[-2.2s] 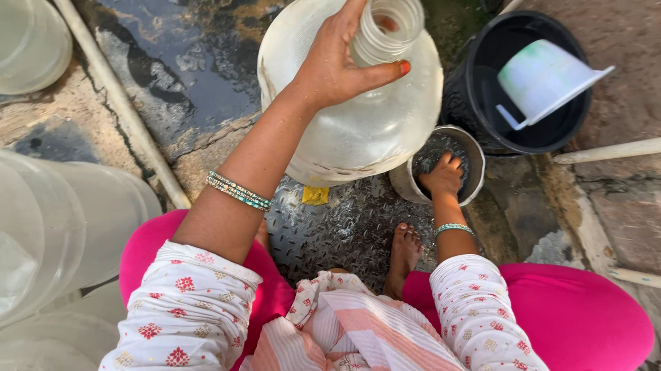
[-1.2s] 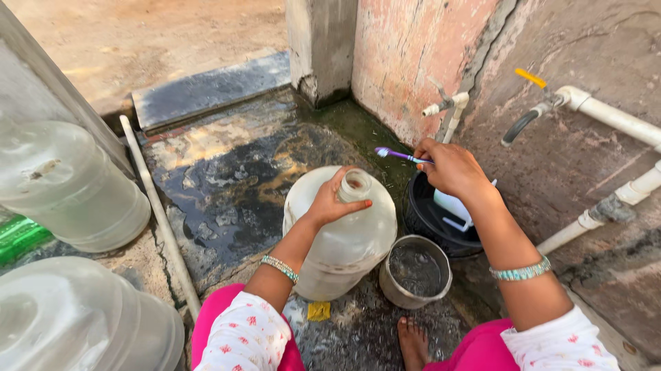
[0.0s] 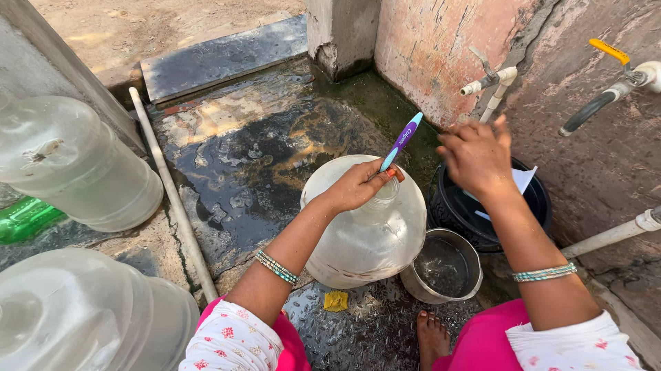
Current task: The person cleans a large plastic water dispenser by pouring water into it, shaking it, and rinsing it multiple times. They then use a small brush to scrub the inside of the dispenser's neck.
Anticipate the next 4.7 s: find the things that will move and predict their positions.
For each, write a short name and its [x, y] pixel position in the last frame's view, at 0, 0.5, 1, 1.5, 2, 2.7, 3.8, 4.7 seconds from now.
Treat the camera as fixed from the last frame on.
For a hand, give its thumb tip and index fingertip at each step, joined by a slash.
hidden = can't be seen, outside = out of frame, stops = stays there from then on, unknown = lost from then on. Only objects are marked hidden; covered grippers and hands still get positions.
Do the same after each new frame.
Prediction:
large clear plastic water jug: [364, 222] [354, 221] [351, 216] [354, 216] [355, 216] [359, 213] stops
purple and teal toothbrush: [399, 146] [380, 158] [418, 137] [403, 151] [394, 166] [411, 158] [405, 158] [416, 159]
left hand: [392, 174]/[399, 180] [387, 197]/[388, 178] [379, 197]/[377, 173] [384, 204]/[382, 175] [386, 206]/[382, 173] [394, 207]/[388, 168] stops
right hand: [448, 126]/[446, 118] [381, 151]/[386, 147] [438, 108]/[432, 118] [433, 119]/[425, 131] [404, 138]/[399, 146] [437, 126]/[428, 132] [430, 129]/[422, 138] [444, 129]/[431, 146]

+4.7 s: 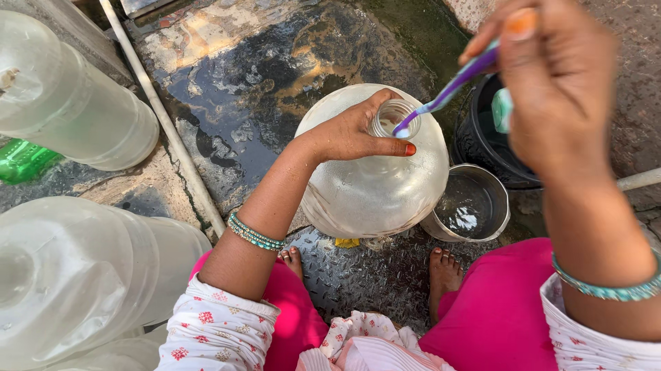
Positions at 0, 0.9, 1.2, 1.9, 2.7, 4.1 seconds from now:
purple and teal toothbrush: [452, 88] [405, 118] [424, 113] [404, 133] [438, 122] hidden
left hand: [410, 155]/[406, 108] [407, 157]/[408, 104] [407, 163]/[409, 109] [410, 169]/[411, 106] [408, 167]/[416, 124] [408, 169]/[419, 140]
right hand: [506, 34]/[476, 66] [402, 78]/[404, 101] [443, 71]/[435, 92] [393, 100]/[399, 115] [461, 88]/[446, 108] [389, 130]/[400, 125]

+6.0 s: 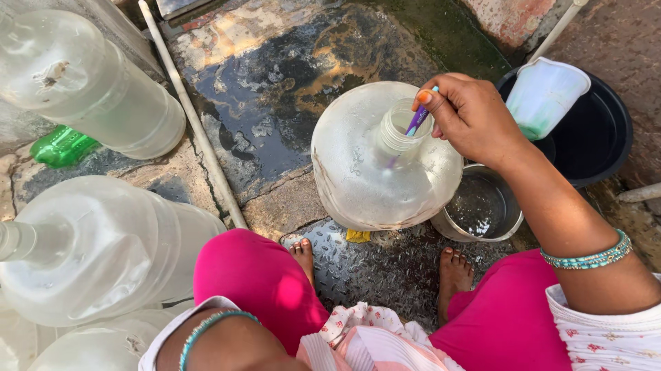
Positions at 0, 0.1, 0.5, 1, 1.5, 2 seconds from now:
purple and teal toothbrush: [415, 125] [416, 123] [416, 118] [427, 118] [414, 116] [418, 100]
right hand: [418, 97]/[423, 108] [416, 97]/[424, 109] [426, 83]/[423, 101] [428, 74]/[428, 93] [412, 74]/[415, 97] [429, 70]/[424, 87]

